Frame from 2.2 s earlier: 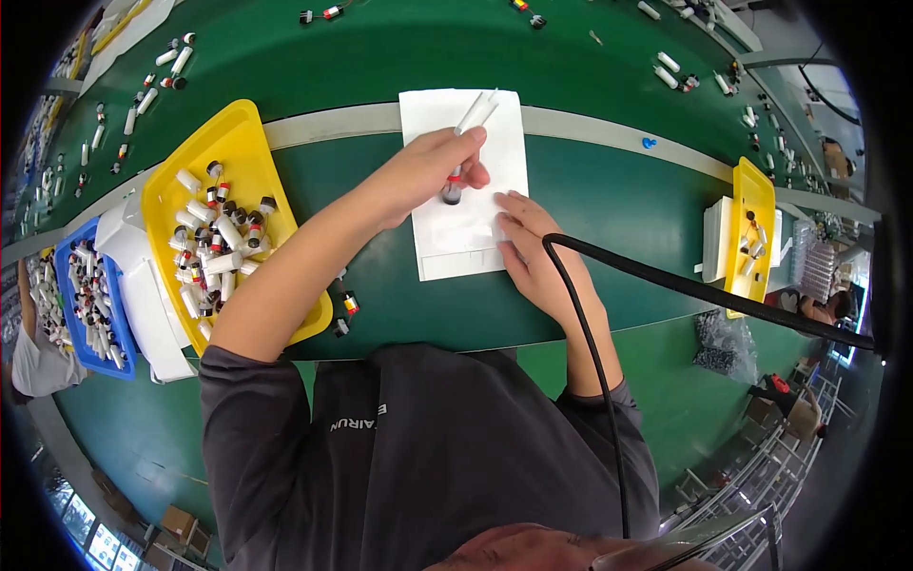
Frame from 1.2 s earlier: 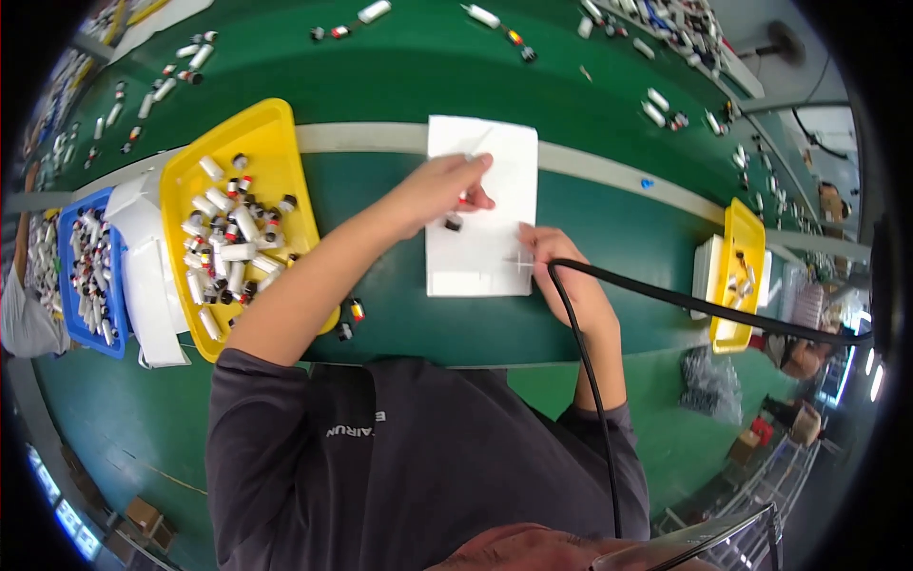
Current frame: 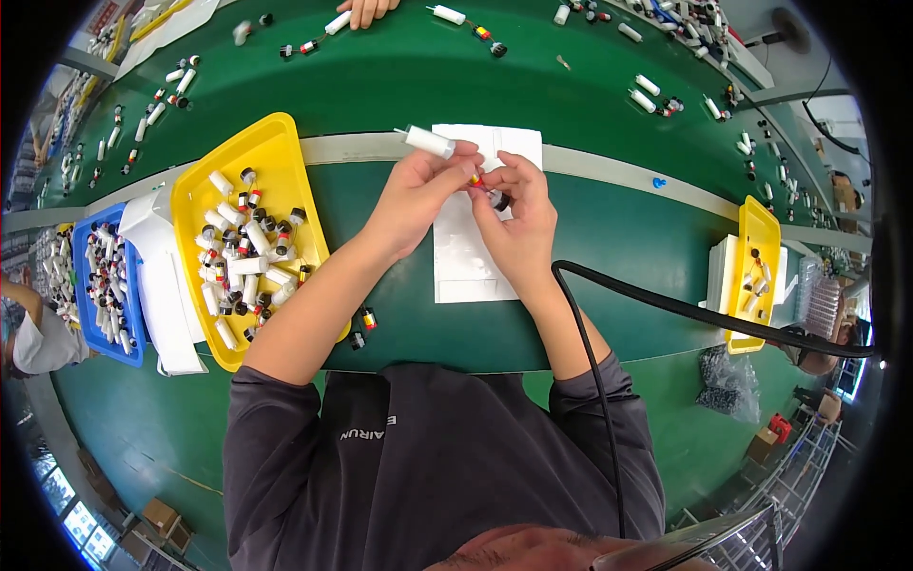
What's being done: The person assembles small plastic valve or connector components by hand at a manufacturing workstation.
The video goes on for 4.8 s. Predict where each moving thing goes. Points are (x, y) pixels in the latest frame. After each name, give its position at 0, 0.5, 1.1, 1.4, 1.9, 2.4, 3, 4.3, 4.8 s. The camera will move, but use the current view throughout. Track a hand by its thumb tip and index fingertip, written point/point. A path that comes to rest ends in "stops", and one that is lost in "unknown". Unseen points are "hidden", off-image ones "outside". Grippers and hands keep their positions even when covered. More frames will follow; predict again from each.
white cylinder valve assembly with black caps: (464, 168) (473, 164) (475, 158) (475, 166) (487, 184) (487, 171) (364, 56) (164, 105) (164, 105)
small white sticker label: (498, 143) (506, 146) (490, 162) (487, 183) (484, 195) (482, 191) hidden hidden hidden
left hand: (469, 168)/(476, 152) (474, 181)/(483, 157) (474, 183)/(488, 148) (477, 192)/(493, 155) (488, 210)/(506, 168) (484, 204)/(505, 164) (372, 75)/(367, 59) (487, 162)/(505, 176) (456, 147)/(497, 156)
right hand: (476, 194)/(505, 153) (489, 192)/(509, 155) (487, 199)/(496, 174) (494, 196)/(497, 186) (501, 191)/(494, 197) (495, 188)/(499, 185) (541, 234)/(538, 209) (540, 276)/(549, 270) (505, 227)/(536, 193)

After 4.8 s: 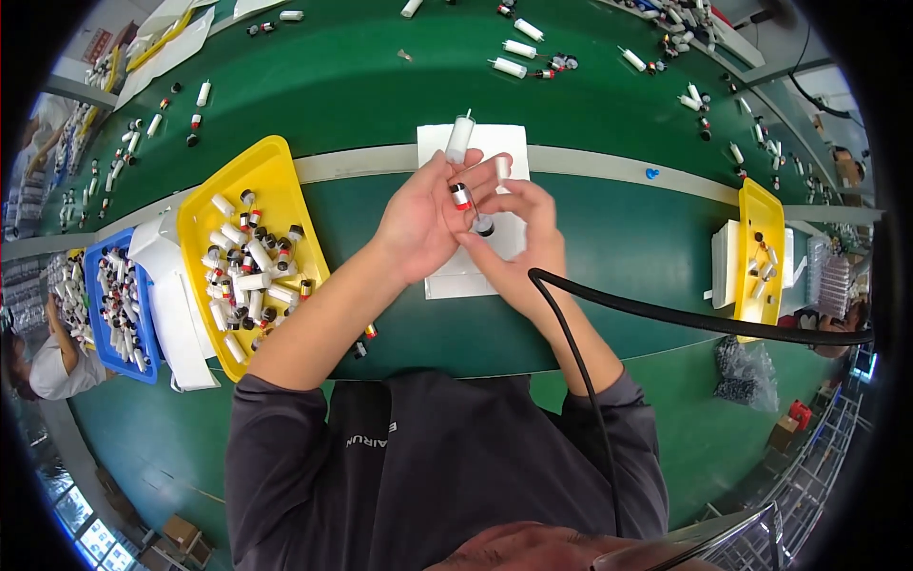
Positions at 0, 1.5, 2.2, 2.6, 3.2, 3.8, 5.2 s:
white cylinder valve assembly with black caps: (461, 186) (449, 179) (440, 168) (443, 162) (288, 67) (206, 92) (206, 92)
white cylinder valve assembly with black caps: hidden hidden hidden hidden hidden (456, 148) (478, 156)
small white sticker label: (502, 171) (473, 201) (465, 197) hidden hidden hidden hidden
left hand: (438, 152)/(477, 157) (477, 215)/(488, 173) (468, 211)/(481, 170) (449, 208)/(465, 166) (334, 90)/(326, 70) (433, 94)/(445, 107) (484, 171)/(503, 148)
right hand: (490, 223)/(514, 188) (492, 196)/(484, 197) (466, 206)/(477, 197) (449, 196)/(458, 185) (436, 294)/(430, 275) (462, 290)/(456, 276) (506, 175)/(534, 131)

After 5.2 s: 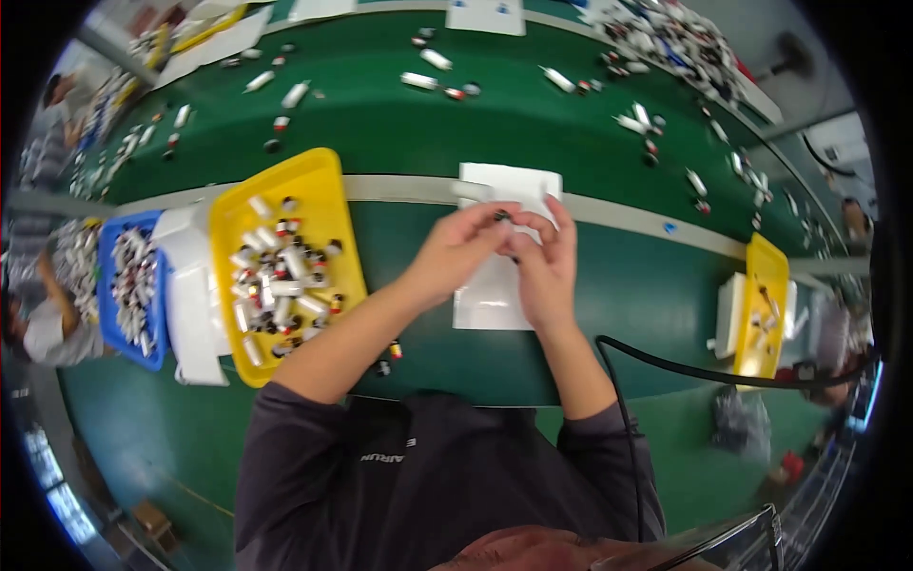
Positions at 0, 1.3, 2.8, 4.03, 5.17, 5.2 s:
white cylinder valve assembly with black caps: (496, 211) (591, 265) (332, 115) stops
white cylinder valve assembly with black caps: (442, 89) (442, 89) (412, 74) hidden (462, 275) (462, 275)
white cylinder valve assembly with black caps: (573, 83) (573, 83) (573, 83) (511, 237) (527, 257) (527, 258)
small white sticker label: (545, 191) (536, 241) hidden hidden hidden hidden
left hand: (504, 229)/(520, 210) (539, 254)/(551, 221) (395, 63)/(409, 46) (489, 175)/(536, 184) (520, 207)/(547, 222) (521, 207)/(548, 221)
right hand: (522, 233)/(547, 197) (552, 238)/(546, 236) (543, 266)/(543, 258) (527, 339)/(525, 320) (533, 340)/(535, 327) (533, 339)/(535, 327)

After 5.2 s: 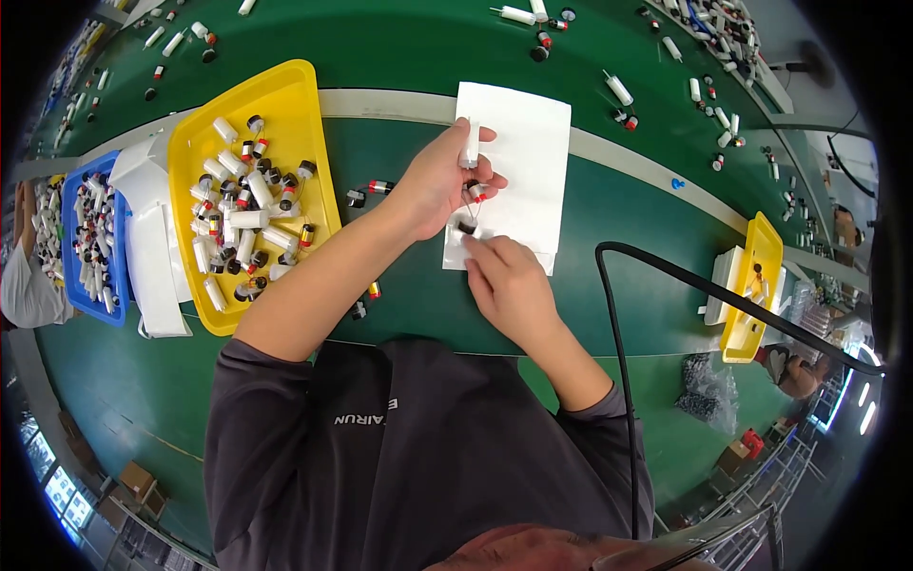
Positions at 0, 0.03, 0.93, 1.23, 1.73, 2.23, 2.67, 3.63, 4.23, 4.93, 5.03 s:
white cylinder valve assembly with black caps: (471, 181) (471, 182) (483, 167) (515, 148) (513, 138) (511, 132) (523, 142) (535, 134) (406, 74) (214, 40) (214, 40)
white cylinder valve assembly with black caps: hidden hidden hidden hidden outside outside outside outside outside (478, 120) (493, 185)
small white sticker label: hidden hidden (531, 134) (548, 119) (552, 123) (529, 151) (513, 168) (502, 143) hidden hidden hidden
left hand: (457, 124)/(490, 141) (458, 124)/(491, 140) (440, 109)/(486, 116) (463, 125)/(515, 112) (502, 160)/(517, 137) (510, 166)/(519, 136) (499, 168)/(513, 137) (509, 155)/(519, 127) (306, 18)/outside (463, 58)/(477, 76) (492, 114)/(500, 131)
right hand: (474, 268)/(475, 253) (474, 267)/(475, 254) (489, 201)/(541, 144) (508, 172)/(546, 129) (513, 177)/(550, 134) (514, 180)/(544, 152) (515, 184)/(533, 166) (515, 175)/(524, 142) (491, 267)/(488, 249) stops

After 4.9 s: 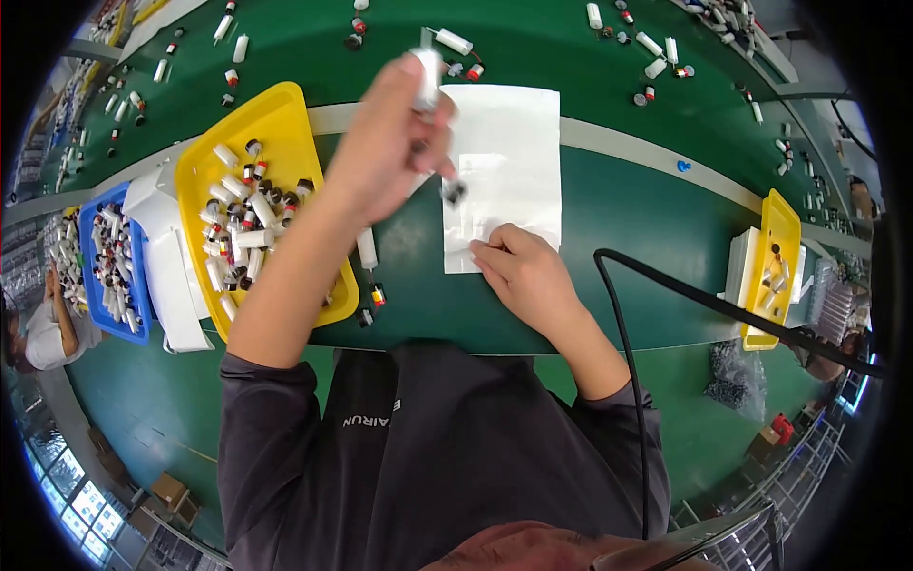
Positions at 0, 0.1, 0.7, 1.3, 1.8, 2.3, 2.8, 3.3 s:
white cylinder valve assembly with black caps: (429, 128) (459, 188) (459, 200) (461, 191) (459, 176) (486, 142) (488, 144) (503, 156)
small white sticker label: hidden hidden hidden hidden (502, 136) (536, 120) (514, 136) (506, 169)
left hand: (417, 70)/(438, 84) (460, 119)/(475, 134) (468, 139)/(477, 148) (467, 135)/(479, 146) (430, 113)/(463, 117) (490, 163)/(502, 135) (493, 162)/(505, 133) (502, 182)/(517, 143)
right hand: (484, 264)/(480, 251) (486, 266)/(480, 254) (491, 263)/(489, 253) (494, 268)/(493, 255) (487, 203)/(516, 161) (498, 178)/(536, 135) (499, 180)/(525, 149) (520, 169)/(521, 174)

